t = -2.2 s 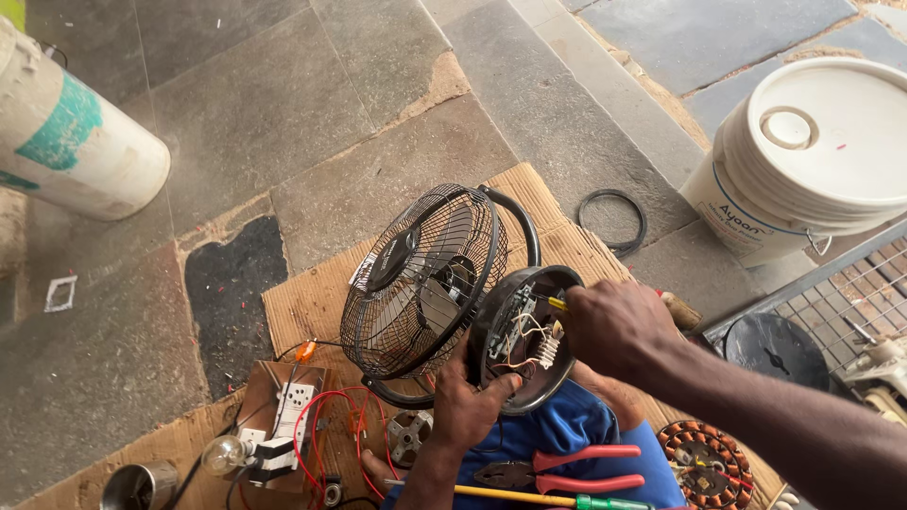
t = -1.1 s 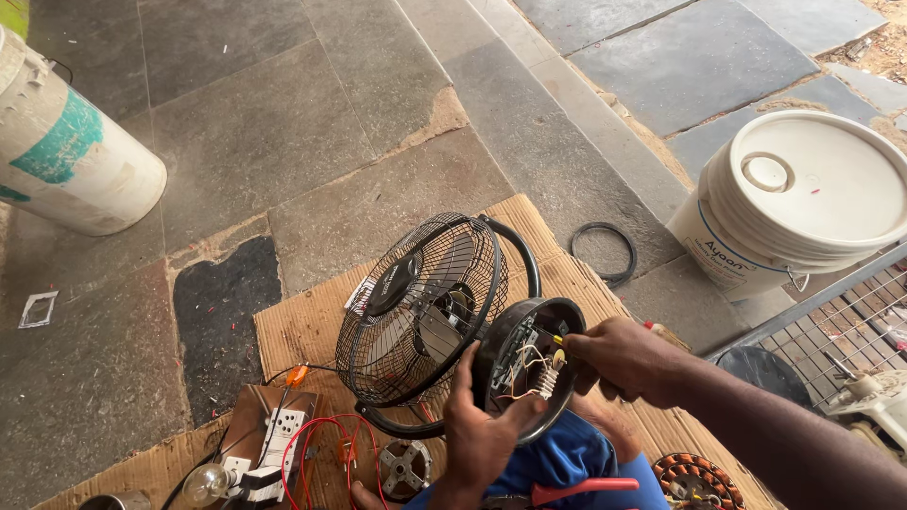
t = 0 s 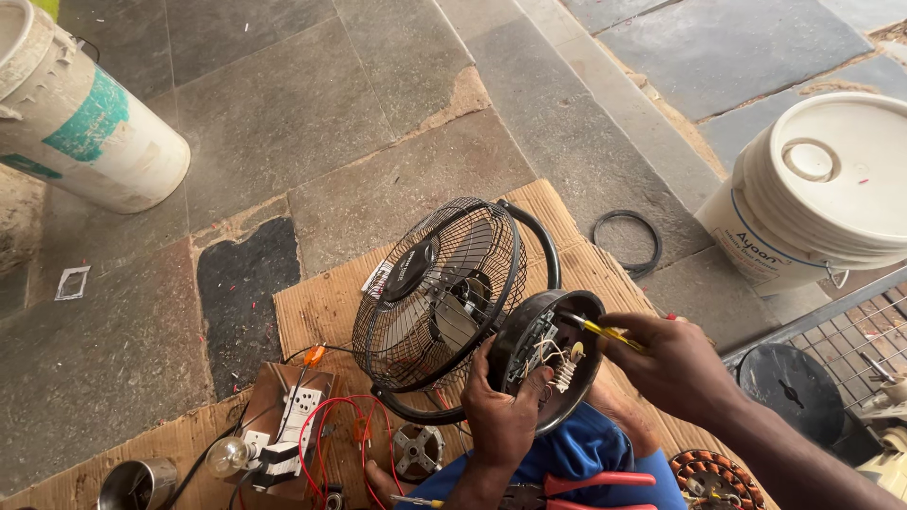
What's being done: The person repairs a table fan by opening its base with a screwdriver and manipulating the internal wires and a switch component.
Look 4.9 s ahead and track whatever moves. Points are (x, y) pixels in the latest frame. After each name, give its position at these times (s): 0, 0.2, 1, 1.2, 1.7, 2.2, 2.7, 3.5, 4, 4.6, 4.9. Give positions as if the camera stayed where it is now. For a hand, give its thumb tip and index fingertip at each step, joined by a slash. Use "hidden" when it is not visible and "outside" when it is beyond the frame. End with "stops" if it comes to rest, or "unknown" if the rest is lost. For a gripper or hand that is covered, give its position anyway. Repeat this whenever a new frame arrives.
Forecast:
small yellow screwdriver: (609, 333) (607, 336) (600, 339) (596, 342) (600, 336) (607, 352) (627, 371) (594, 386) (604, 416) (605, 394) (642, 425)
push-button switch assembly: (534, 347) (533, 346) (532, 343) (533, 343) (533, 343) (531, 341) (533, 346) (550, 366) (560, 388) (566, 419) (575, 437)
left hand: (550, 369)/(515, 337) (549, 372)/(515, 338) (541, 368)/(513, 338) (543, 370)/(516, 340) (545, 371)/(513, 340) (539, 371)/(513, 340) (541, 374)/(513, 339) (514, 408)/(466, 360) (536, 446)/(538, 437) (555, 446)/(555, 422) (572, 481)/(562, 448)
right hand: (598, 343)/(597, 328) (600, 351)/(600, 331) (591, 354)/(594, 333) (589, 353)/(589, 340) (590, 340)/(593, 323) (602, 362)/(612, 349) (619, 385)/(621, 369) (581, 368)/(574, 371) (598, 401)/(575, 382) (613, 435)/(579, 387) (636, 459)/(608, 399)

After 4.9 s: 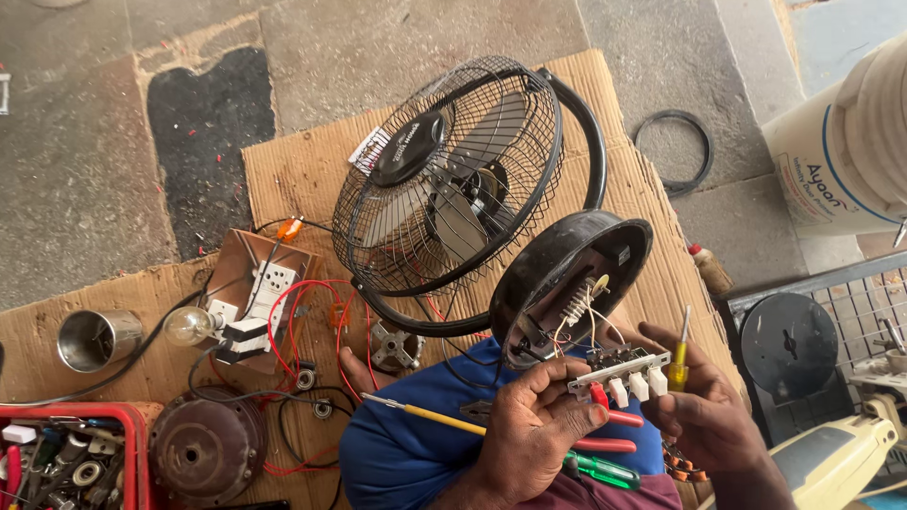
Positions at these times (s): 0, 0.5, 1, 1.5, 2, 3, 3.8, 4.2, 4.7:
small yellow screwdriver: (679, 364) (674, 382) (682, 380) (678, 372) (667, 374) (665, 375) (673, 386) (684, 386) (695, 392)
left hand: (598, 413)/(591, 376) (598, 414)/(587, 362) (597, 411)/(590, 376) (600, 414)/(595, 385) (598, 407)/(599, 389) (601, 413)/(588, 350) (608, 419)/(583, 341) (591, 416)/(579, 354) (587, 402)/(582, 350)
right hand: (665, 398)/(643, 329) (627, 417)/(636, 355) (624, 405)/(647, 351) (623, 411)/(638, 341) (620, 406)/(634, 343) (624, 408)/(635, 346) (632, 420)/(636, 362) (644, 420)/(645, 367) (658, 424)/(655, 384)

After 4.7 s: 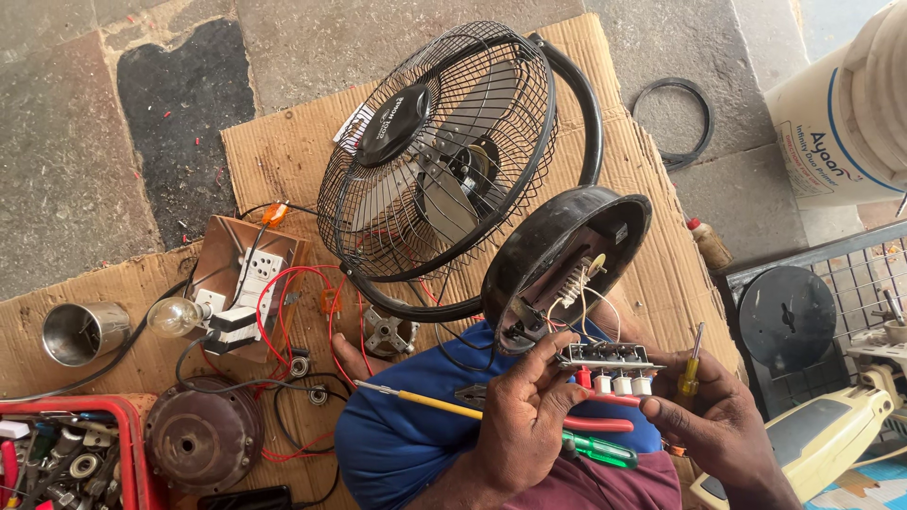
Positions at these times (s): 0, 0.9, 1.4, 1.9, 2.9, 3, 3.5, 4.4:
small yellow screwdriver: (690, 373) (736, 380) (742, 387) (686, 396) (679, 391) (676, 390) (677, 385) (676, 380)
left hand: (580, 388)/(575, 334) (570, 369)/(592, 351) (573, 371)/(593, 353) (575, 369)/(594, 356) (572, 369)/(591, 358) stops
right hand: (652, 404)/(649, 364) (761, 410)/(762, 373) (774, 409)/(775, 385) (695, 419)/(707, 395) (701, 405)/(705, 390) (701, 403)/(703, 389) (704, 395)/(702, 376) (709, 392)/(708, 375)

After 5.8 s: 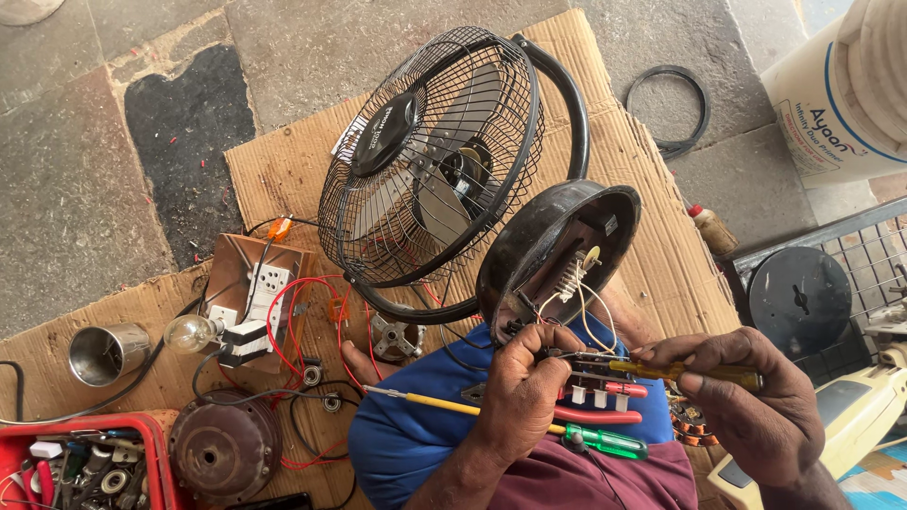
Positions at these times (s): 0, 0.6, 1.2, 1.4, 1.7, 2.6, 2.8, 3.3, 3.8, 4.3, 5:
small yellow screwdriver: (669, 370) (657, 374) (632, 362) (635, 373) (780, 347) (689, 357) (690, 359) (687, 373) (688, 371) (667, 378) (667, 377)
push-button switch assembly: (595, 375) (578, 384) (565, 356) (579, 373) (608, 366) (622, 342) (621, 344) (614, 348) (613, 351) (608, 339) (610, 338)
left hand: (563, 366)/(580, 358) (537, 373)/(550, 364) (539, 356)/(541, 343) (546, 353)/(552, 341) (587, 377)/(594, 343) (605, 374)/(586, 332) (607, 375)/(576, 330) (591, 371)/(576, 336) (590, 371)/(575, 340) (603, 376)/(592, 352) (605, 374)/(603, 349)
right hand: (702, 381)/(697, 369) (671, 386)/(668, 377) (658, 364)/(667, 356) (660, 371)/(664, 363) (801, 330)/(801, 295) (642, 380)/(661, 329) (645, 382)/(665, 334) (655, 392)/(662, 352) (669, 374)/(659, 355) (653, 344)/(647, 335) (656, 342)/(647, 331)

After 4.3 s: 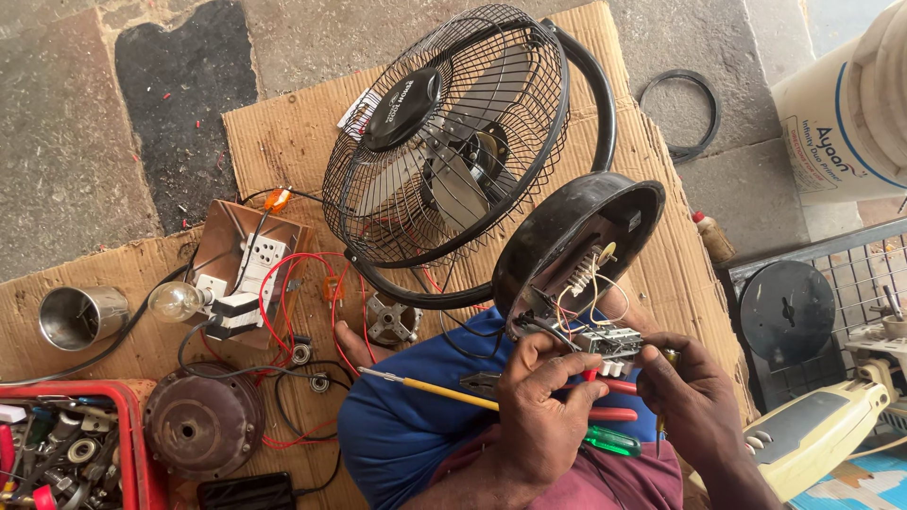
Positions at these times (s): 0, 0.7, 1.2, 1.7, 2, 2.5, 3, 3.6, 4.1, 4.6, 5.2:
black table fan: (483, 162) (483, 162) (483, 162) (483, 162) (483, 162) (483, 162) (500, 177) (513, 174) stops
small yellow screwdriver: (663, 390) (663, 388) (699, 382) (702, 371) (677, 314) (642, 269) (638, 246) (637, 236) (633, 257) stops
push-button switch assembly: (609, 347) (611, 346) (624, 355) (628, 339) (613, 300) (577, 252) (569, 247) stops
left hand: (605, 386)/(597, 360) (607, 384)/(608, 358) (594, 380)/(578, 354) (598, 370)/(574, 336) (575, 338)/(563, 312) (545, 332)/(546, 313) (533, 317)/(489, 259) (576, 282)/(526, 209) (571, 285)/(535, 215) (553, 286)/(535, 218) (545, 271)/(527, 218)
right hand: (652, 354)/(645, 344) (654, 352)/(646, 340) (683, 388)/(674, 351) (673, 384)/(684, 327) (651, 316)/(657, 265) (616, 251)/(612, 226) (590, 232)/(605, 224) (588, 226)/(606, 223) (601, 240)/(594, 225) stops

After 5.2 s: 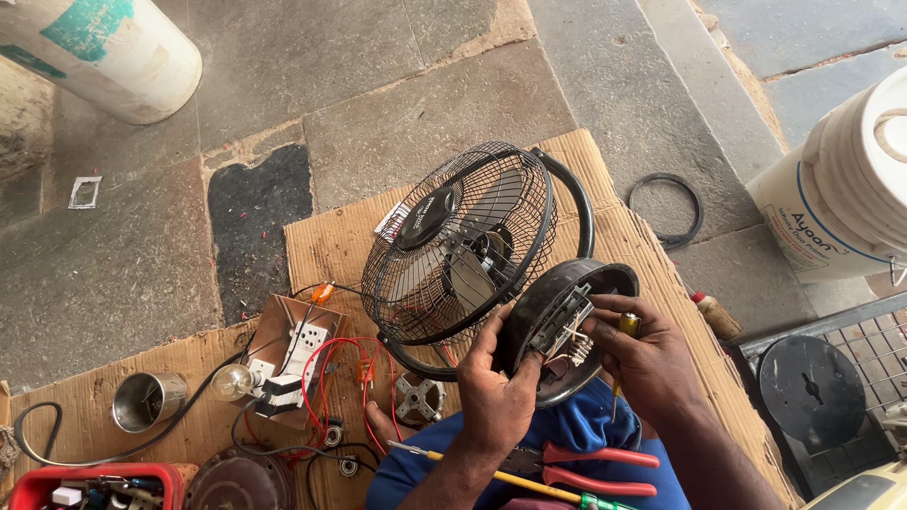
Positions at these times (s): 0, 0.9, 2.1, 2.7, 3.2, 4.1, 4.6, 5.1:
black table fan: (492, 265) (493, 264) (501, 264) (503, 265) (515, 262) (515, 265) (509, 262) (505, 263)
small yellow screwdriver: (625, 337) (622, 339) (622, 328) (657, 361) (657, 352) (657, 333) (625, 300) (624, 301)
left hand: (541, 348)/(522, 303) (540, 357)/(523, 307) (564, 339)/(533, 286) (560, 333)/(530, 286) (565, 332)/(534, 284) (560, 337)/(534, 290) (561, 336)/(535, 289) (557, 336)/(526, 290)
right hand: (593, 324)/(587, 305) (593, 326)/(589, 307) (582, 320)/(583, 307) (626, 360)/(630, 348) (584, 347)/(597, 332) (617, 325)/(609, 311) (587, 295)/(594, 286) (586, 295)/(599, 285)

